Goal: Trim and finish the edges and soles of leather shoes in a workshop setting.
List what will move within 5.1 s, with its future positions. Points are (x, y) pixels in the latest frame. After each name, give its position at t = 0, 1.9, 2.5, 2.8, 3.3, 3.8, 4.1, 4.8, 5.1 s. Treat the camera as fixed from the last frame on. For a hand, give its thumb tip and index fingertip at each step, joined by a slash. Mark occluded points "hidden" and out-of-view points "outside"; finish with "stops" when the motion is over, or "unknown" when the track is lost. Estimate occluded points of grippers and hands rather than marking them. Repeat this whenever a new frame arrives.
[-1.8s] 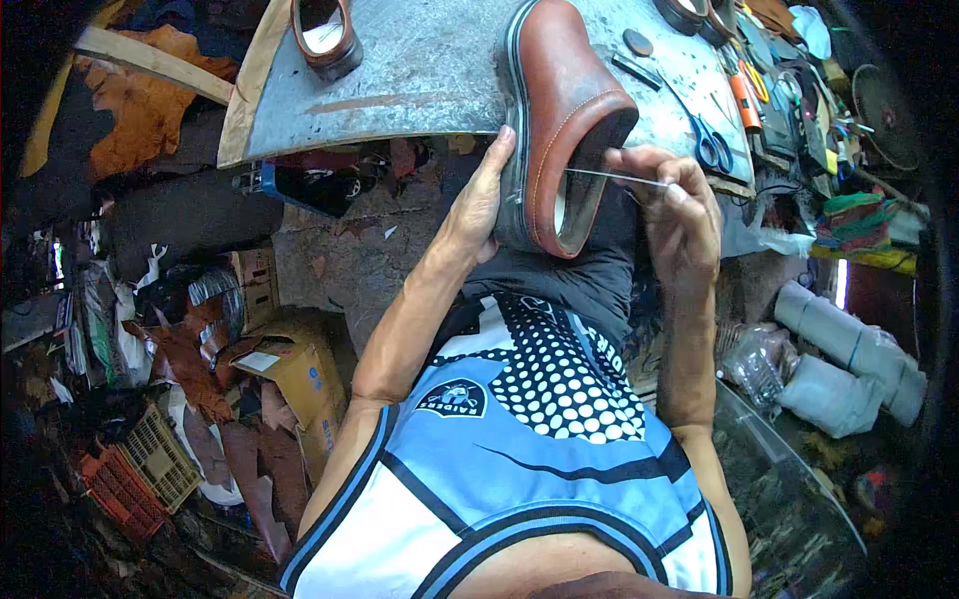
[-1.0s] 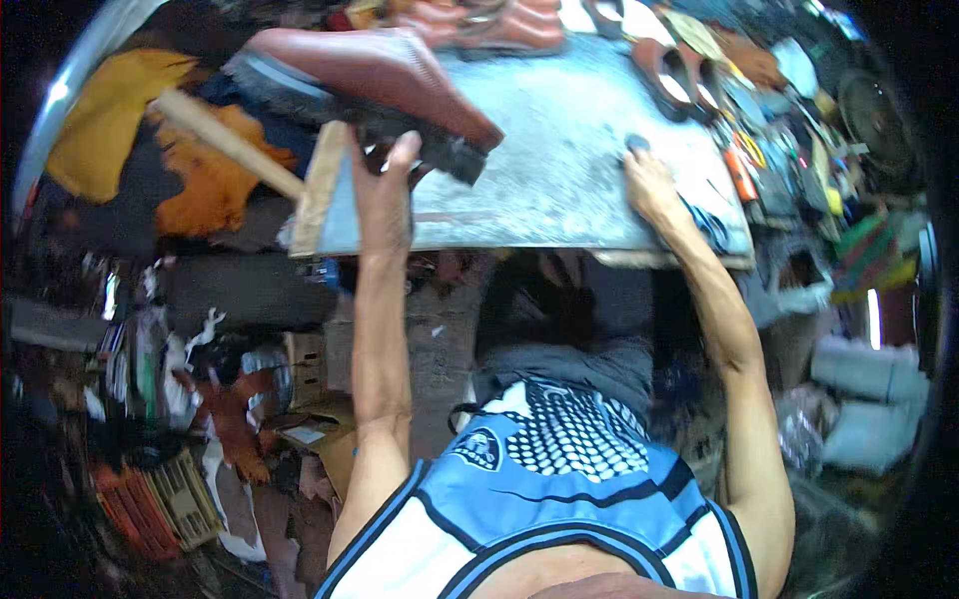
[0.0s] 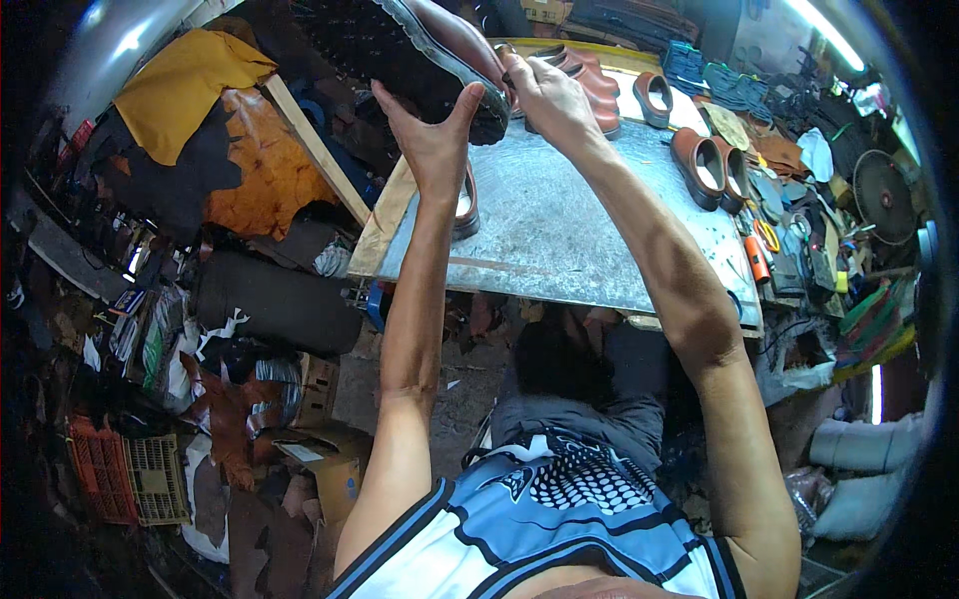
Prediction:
brown leather clog with black sole: (412, 57) (422, 37) (415, 34) (418, 36) (423, 38) (442, 53) (452, 77) (467, 71) (468, 71)
dark lighter: hidden hidden hidden hidden (547, 52) (554, 82) hidden hidden hidden
left hand: (487, 96)/(379, 88) (505, 83)/(384, 73) (500, 80)/(379, 73) unknown
right hand: (509, 64)/(512, 67) (511, 47)/(518, 45) (515, 49)/(524, 45) (515, 48)/(526, 43) (508, 44)/(542, 34) (517, 83)/(544, 68) (575, 78)/(572, 85) (547, 89)/(552, 92) (547, 89)/(556, 89)

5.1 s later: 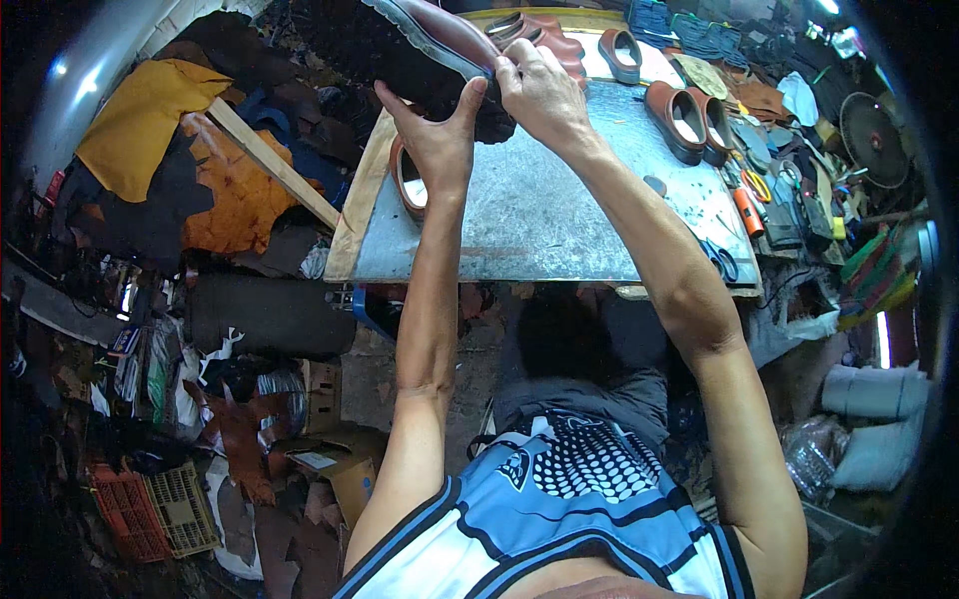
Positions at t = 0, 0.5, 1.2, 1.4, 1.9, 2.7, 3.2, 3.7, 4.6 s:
brown leather clog with black sole: (412, 54) (416, 53) (426, 60) (427, 70) (438, 52) (440, 45) (441, 44) (446, 44) (454, 44)
dark lighter: hidden hidden (529, 70) hidden hidden hidden hidden (570, 71) hidden
left hand: (491, 89)/(383, 91) (495, 89)/(385, 88) (495, 92)/(394, 95) (483, 94)/(395, 98) (513, 88)/(400, 83) stops
right hand: (500, 60)/(510, 58) (507, 57)/(514, 56) (492, 73)/(523, 54) (568, 57)/(558, 67) (556, 78)/(557, 90) (555, 71)/(557, 82) (547, 61)/(550, 70) (540, 56)/(546, 63) (562, 70)/(559, 79)

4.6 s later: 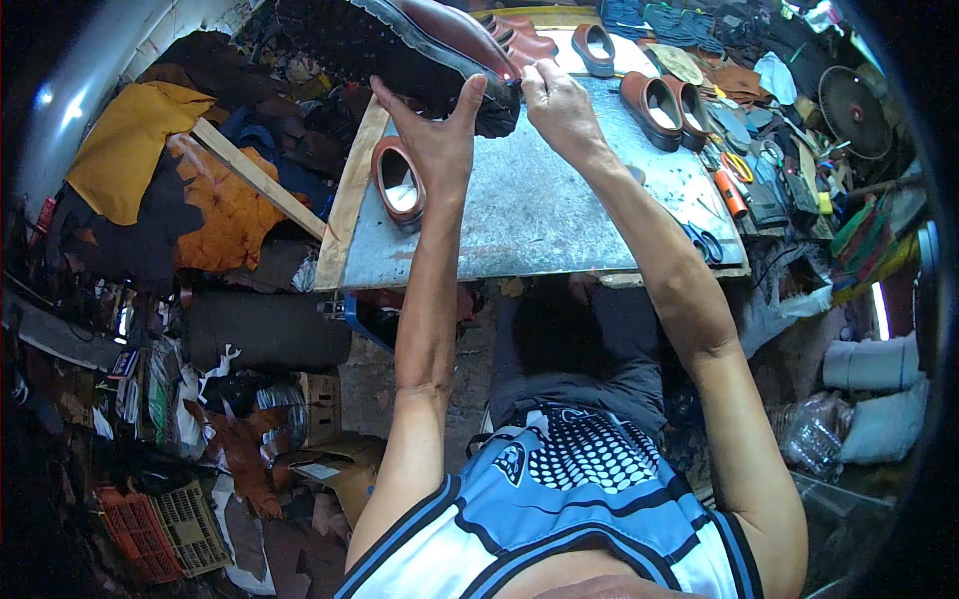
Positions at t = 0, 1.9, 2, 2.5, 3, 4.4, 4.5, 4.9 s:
brown leather clog with black sole: (423, 51) (431, 49) (433, 50) (425, 54) (454, 92) (523, 179) (523, 182) (513, 176)
dark lighter: hidden hidden hidden (547, 84) (565, 127) (596, 208) stops
left hand: (485, 87)/(375, 87) (493, 83)/(378, 77) (493, 82)/(379, 75) (482, 82)/(385, 79) (484, 109)/(421, 103) (504, 176)/(490, 171) (506, 177)/(490, 171) (479, 175)/(497, 177)
right hand: (529, 67)/(528, 77) (529, 67)/(533, 76) (526, 64)/(532, 73) (509, 80)/(521, 80) (534, 124)/(531, 111) (713, 249)/(710, 234) (714, 252)/(711, 233) (691, 235)/(686, 215)

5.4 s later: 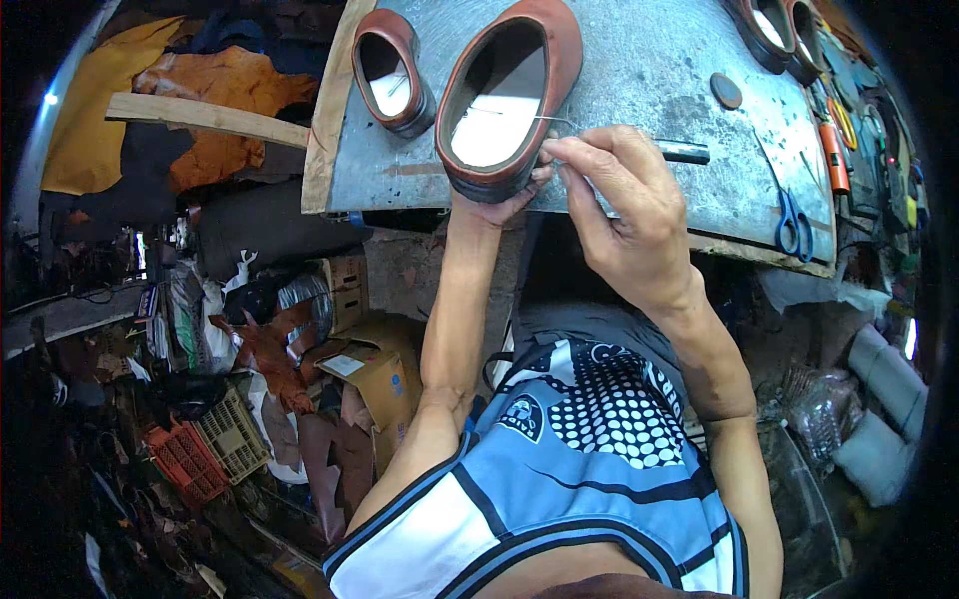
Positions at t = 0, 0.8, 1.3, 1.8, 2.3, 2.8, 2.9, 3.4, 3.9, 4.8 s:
brown leather clog with black sole: (509, 93) (523, 89) (552, 98) (586, 109) (602, 113) (608, 112) (606, 111) (559, 94) (562, 98) (567, 103)
left hand: (452, 120)/(515, 107) (487, 110)/(532, 93) (477, 114)/(540, 104) (531, 124)/(578, 126) (547, 127)/(562, 108) (553, 125)/(564, 103) (553, 126)/(562, 103) (564, 133)/(517, 93) (581, 139)/(525, 97) (573, 131)/(525, 96)
right hand: (570, 179)/(561, 149) (533, 130)/(523, 100) (573, 148)/(564, 135) (629, 124)/(609, 117) (621, 129)/(600, 122) (623, 138)/(605, 136) (630, 133)/(612, 120) (631, 181)/(632, 164) (623, 169)/(628, 158) (790, 229)/(791, 199)

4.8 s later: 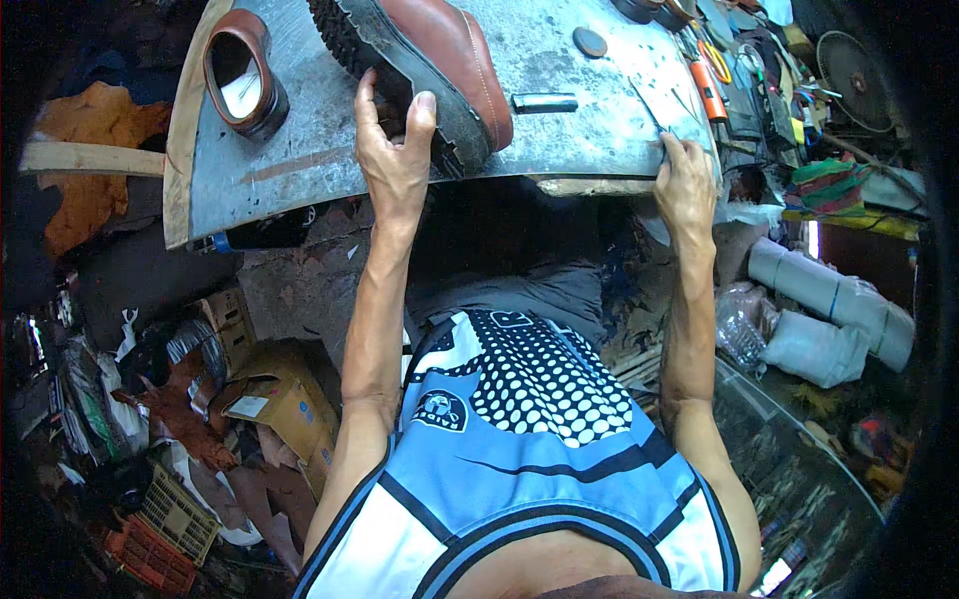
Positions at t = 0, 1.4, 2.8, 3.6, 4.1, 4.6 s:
brown leather clog with black sole: (423, 72) (424, 60) (441, 81) (450, 90) stops
blue-handled scissors: (659, 129) (544, 165) (539, 202) (503, 207) (501, 214) (496, 213)
left hand: (431, 97)/(377, 73) (424, 83)/(379, 72) (421, 89)/(389, 69) (410, 87)/(405, 66) unknown
right hand: (670, 161)/(667, 133) (568, 221)/(577, 164) (566, 263)/(525, 237) (549, 249)/(493, 258) (552, 251)/(489, 267) (542, 251)/(484, 265)

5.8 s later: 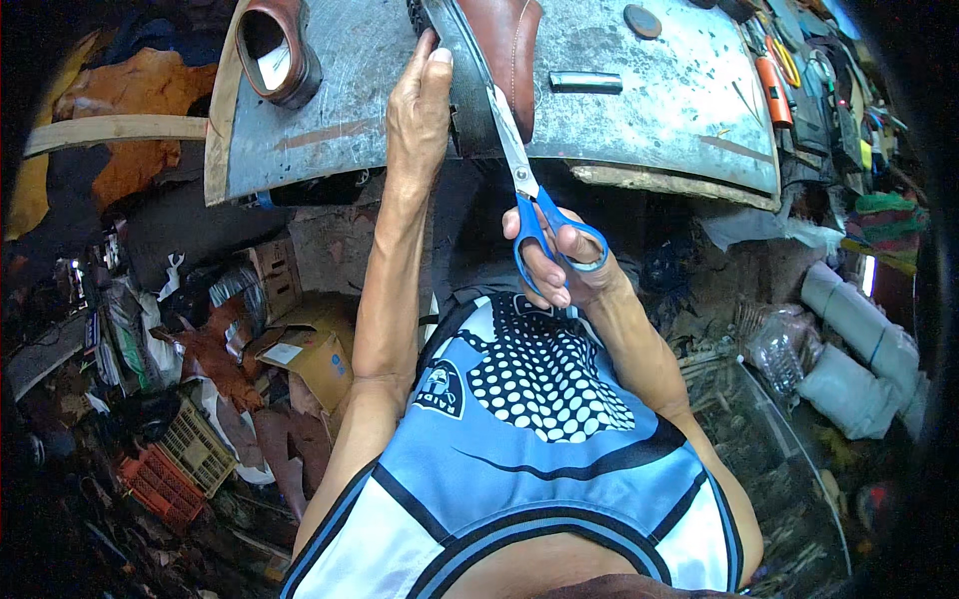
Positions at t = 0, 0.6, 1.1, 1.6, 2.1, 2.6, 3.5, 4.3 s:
blue-handled scissors: (524, 180) (592, 154) (570, 165) (586, 168) (596, 159) (589, 168) (583, 174) (586, 162)
left hand: (444, 56)/(433, 32) (450, 54)/(429, 34) (464, 64)/(418, 44) (475, 65)/(426, 48) (485, 63)/(444, 49) (489, 65)/(447, 48) (485, 63)/(448, 49) (498, 66)/(459, 47)
right hand: (575, 227)/(508, 233) (604, 222)/(556, 199) (583, 223)/(597, 160) (604, 234)/(606, 168) (620, 227)/(610, 161) (602, 241)/(606, 168) (594, 236)/(606, 168) (590, 232)/(606, 157)

